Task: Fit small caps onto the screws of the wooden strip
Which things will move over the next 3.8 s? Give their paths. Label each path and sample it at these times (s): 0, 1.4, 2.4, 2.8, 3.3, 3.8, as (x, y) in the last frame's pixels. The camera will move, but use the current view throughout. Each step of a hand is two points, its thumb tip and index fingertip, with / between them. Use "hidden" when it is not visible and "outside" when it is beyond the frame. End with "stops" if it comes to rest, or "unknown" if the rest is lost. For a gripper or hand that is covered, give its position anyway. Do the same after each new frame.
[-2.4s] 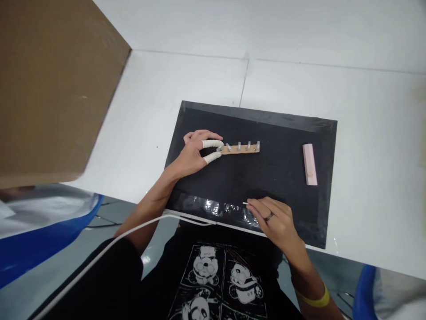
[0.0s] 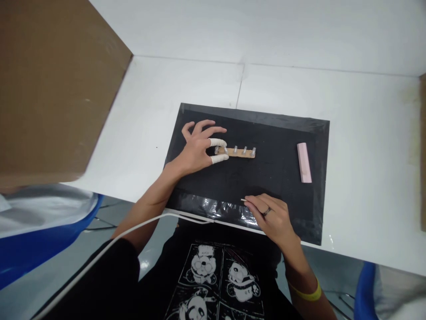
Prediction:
small translucent cap: (225, 149) (231, 164) (233, 192) (235, 193) (218, 185) (222, 176)
thin white stick: (244, 200) (244, 199) (249, 195) (247, 195) (264, 185) (256, 169)
left hand: (226, 156)/(224, 148) (232, 163)/(230, 166) (233, 190)/(235, 190) (235, 190)/(232, 193) (219, 183)/(218, 184) (221, 178)/(222, 177)
right hand: (248, 204)/(244, 201) (248, 204)/(244, 200) (253, 200)/(249, 197) (252, 200)/(247, 197) (266, 191)/(262, 187) (259, 172)/(255, 174)

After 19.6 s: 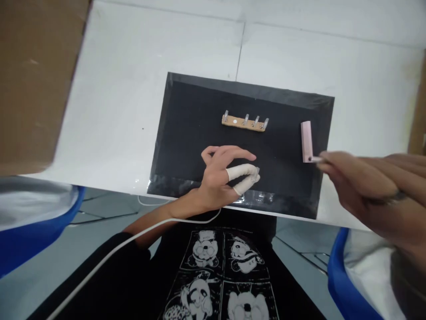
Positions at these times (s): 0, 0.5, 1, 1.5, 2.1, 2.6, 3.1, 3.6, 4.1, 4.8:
small translucent cap: (258, 175) (255, 177) (254, 176) (248, 164) (236, 128) (238, 121) stops
thin white stick: hidden hidden (271, 179) (268, 166) (240, 177) (236, 178) (235, 178) (235, 178) (234, 178) (236, 172)
left hand: (256, 174)/(253, 176) (255, 175)/(252, 177) (255, 173)/(252, 175) (249, 164)/(247, 167) (235, 128)/(234, 128) (235, 124)/(234, 124) (235, 122)/(234, 122) (240, 120)/(232, 123) (237, 129)/(236, 110) (241, 135)/(242, 115)

